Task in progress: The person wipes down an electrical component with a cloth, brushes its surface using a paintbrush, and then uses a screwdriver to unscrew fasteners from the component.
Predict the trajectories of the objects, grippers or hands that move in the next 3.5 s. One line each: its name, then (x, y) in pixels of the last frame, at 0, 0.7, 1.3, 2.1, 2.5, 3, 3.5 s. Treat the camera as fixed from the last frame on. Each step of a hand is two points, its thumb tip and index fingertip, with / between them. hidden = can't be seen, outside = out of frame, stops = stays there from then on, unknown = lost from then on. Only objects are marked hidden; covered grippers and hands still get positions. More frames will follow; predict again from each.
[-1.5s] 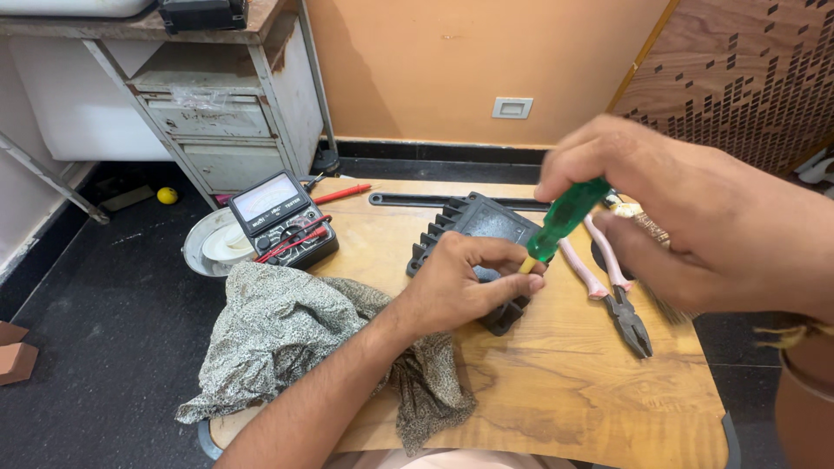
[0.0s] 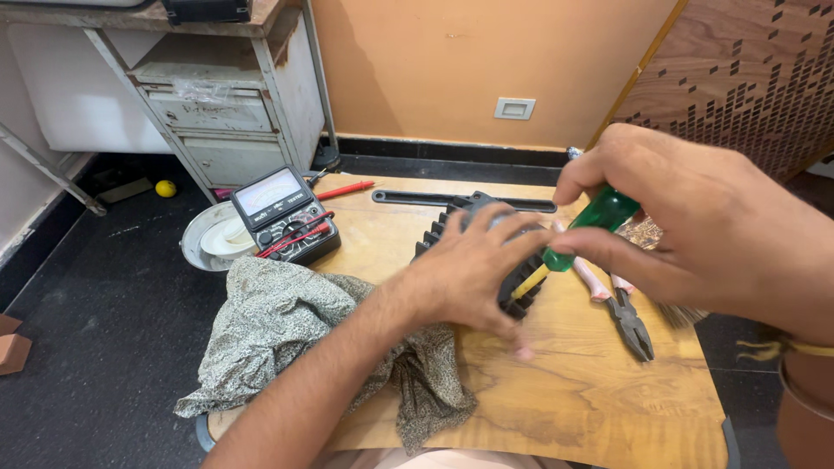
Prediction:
green-handled screwdriver with yellow shaft: (568, 250) (582, 229) (694, 302) (643, 360) (659, 350) (644, 344) (650, 339)
black ribbed component cover: (480, 245) (488, 248) (470, 236) (457, 236) (431, 220) (396, 164) (402, 193)
small metal screw: hidden (514, 291) (506, 375) hidden hidden hidden hidden
left hand: (545, 343)/(562, 231) (476, 310)/(556, 216) (461, 284)/(521, 189) (443, 296)/(500, 193) (425, 286)/(463, 165) (386, 213)/(417, 122) (404, 244)/(416, 160)
right hand: (567, 243)/(576, 190) (634, 224)/(637, 191) (609, 393)/(603, 362) (529, 379)/(521, 360) (549, 354)/(541, 341) (536, 350)/(531, 338) (543, 344)/(536, 329)

